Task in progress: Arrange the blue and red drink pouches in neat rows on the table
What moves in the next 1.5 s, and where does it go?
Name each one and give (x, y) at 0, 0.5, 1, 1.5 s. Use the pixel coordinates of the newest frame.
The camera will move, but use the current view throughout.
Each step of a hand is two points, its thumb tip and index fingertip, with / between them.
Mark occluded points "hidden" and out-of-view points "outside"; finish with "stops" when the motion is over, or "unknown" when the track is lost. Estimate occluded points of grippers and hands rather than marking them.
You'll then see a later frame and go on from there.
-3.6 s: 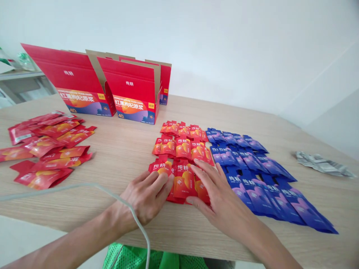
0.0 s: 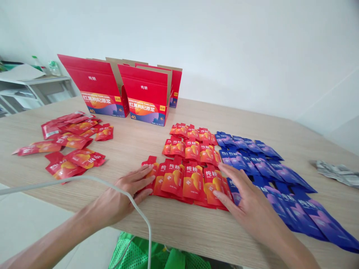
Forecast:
red drink pouch: (148, 169) (146, 178) stops
red drink pouch: (87, 158) (87, 158) (100, 151) (122, 139)
left hand: (148, 187)/(156, 178) (123, 165)/(126, 151) (103, 153)/(109, 146) (136, 135)/(123, 136)
right hand: (217, 188)/(217, 168) (214, 187)/(213, 166) (207, 188)/(206, 167) (211, 189)/(209, 169)

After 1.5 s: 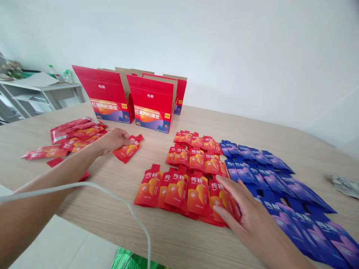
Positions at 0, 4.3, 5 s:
red drink pouch: (128, 149) (162, 156) (162, 156)
red drink pouch: hidden (114, 139) (164, 132)
left hand: (141, 142)/(128, 142) (124, 136)/(115, 130) (167, 122)/(164, 123)
right hand: (218, 204)/(215, 181) (239, 190)/(234, 186) (237, 191)/(231, 187)

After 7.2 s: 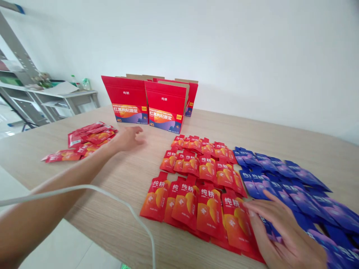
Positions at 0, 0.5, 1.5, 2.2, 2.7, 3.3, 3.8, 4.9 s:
red drink pouch: (104, 135) (106, 127) (180, 158) (174, 166) (173, 155) (184, 134) (179, 140) (179, 143)
red drink pouch: (113, 136) (113, 136) (113, 136) (113, 136) (113, 136) (113, 136) (113, 136) (128, 137)
left hand: (144, 143)/(141, 135) (115, 127)/(106, 130) (180, 143)/(174, 138) (179, 162)/(173, 164) (177, 154)/(171, 158) (167, 148)/(165, 144) (166, 148)/(165, 143) (139, 133)/(129, 132)
right hand: (251, 215)/(246, 210) (247, 215)/(241, 208) (179, 149)/(187, 155) (174, 186)/(169, 151) (173, 175)/(168, 130) (180, 143)/(186, 115) (178, 150)/(181, 125) (199, 157)/(196, 131)

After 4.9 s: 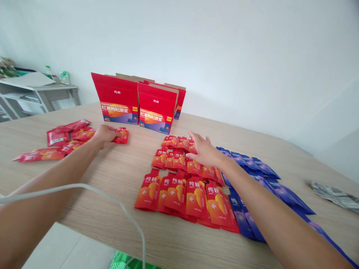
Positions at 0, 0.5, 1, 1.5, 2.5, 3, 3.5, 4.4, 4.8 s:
red drink pouch: (121, 135) (160, 154) (166, 145) (166, 155) (162, 159) stops
red drink pouch: (62, 178) (62, 178) (62, 178) (62, 178) (69, 178) (141, 181) (156, 188) stops
red drink pouch: (81, 150) (81, 150) (81, 150) (81, 150) (81, 150) (81, 150) (81, 150) (81, 150) (92, 149)
left hand: (131, 133)/(120, 131) (169, 153)/(155, 142) (166, 146)/(158, 136) (152, 147)/(148, 138) (82, 176)/(60, 173) (146, 172)/(143, 161) (162, 180)/(161, 172) (150, 187)/(154, 178) (104, 150)/(91, 140)
right hand: (187, 154)/(185, 132) (157, 173)/(155, 136) (163, 158)/(161, 125) (163, 168)/(163, 137) (162, 169)/(162, 142) (149, 182)/(150, 146) (162, 164)/(163, 162) (164, 170)/(165, 172) (166, 166)/(166, 155)

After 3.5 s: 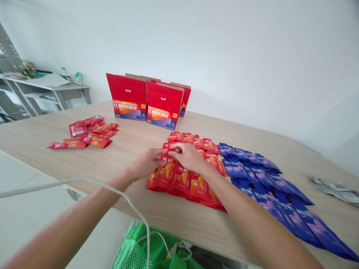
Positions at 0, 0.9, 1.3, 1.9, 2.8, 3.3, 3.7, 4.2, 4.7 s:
red drink pouch: (99, 141) (99, 141) (107, 140) (109, 138) (194, 135) (187, 146) (186, 150) stops
left hand: (170, 165)/(169, 159) (159, 173)/(162, 166) (118, 141)/(107, 132) (116, 139)/(102, 125) (187, 142)/(187, 128) (179, 149)/(182, 147) (179, 153)/(182, 150) (181, 154)/(184, 152) (182, 154)/(185, 152)
right hand: (169, 153)/(170, 152) (170, 160)/(171, 161) (173, 156)/(172, 146) (172, 160)/(169, 149) (189, 134)/(192, 134) (181, 144)/(193, 146) (185, 149)/(193, 151) (187, 150)/(192, 153) (188, 151)/(190, 152)

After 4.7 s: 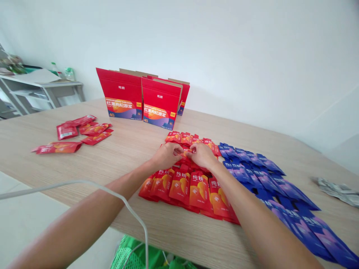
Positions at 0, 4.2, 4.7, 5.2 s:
red drink pouch: (58, 148) hidden (58, 140) hidden

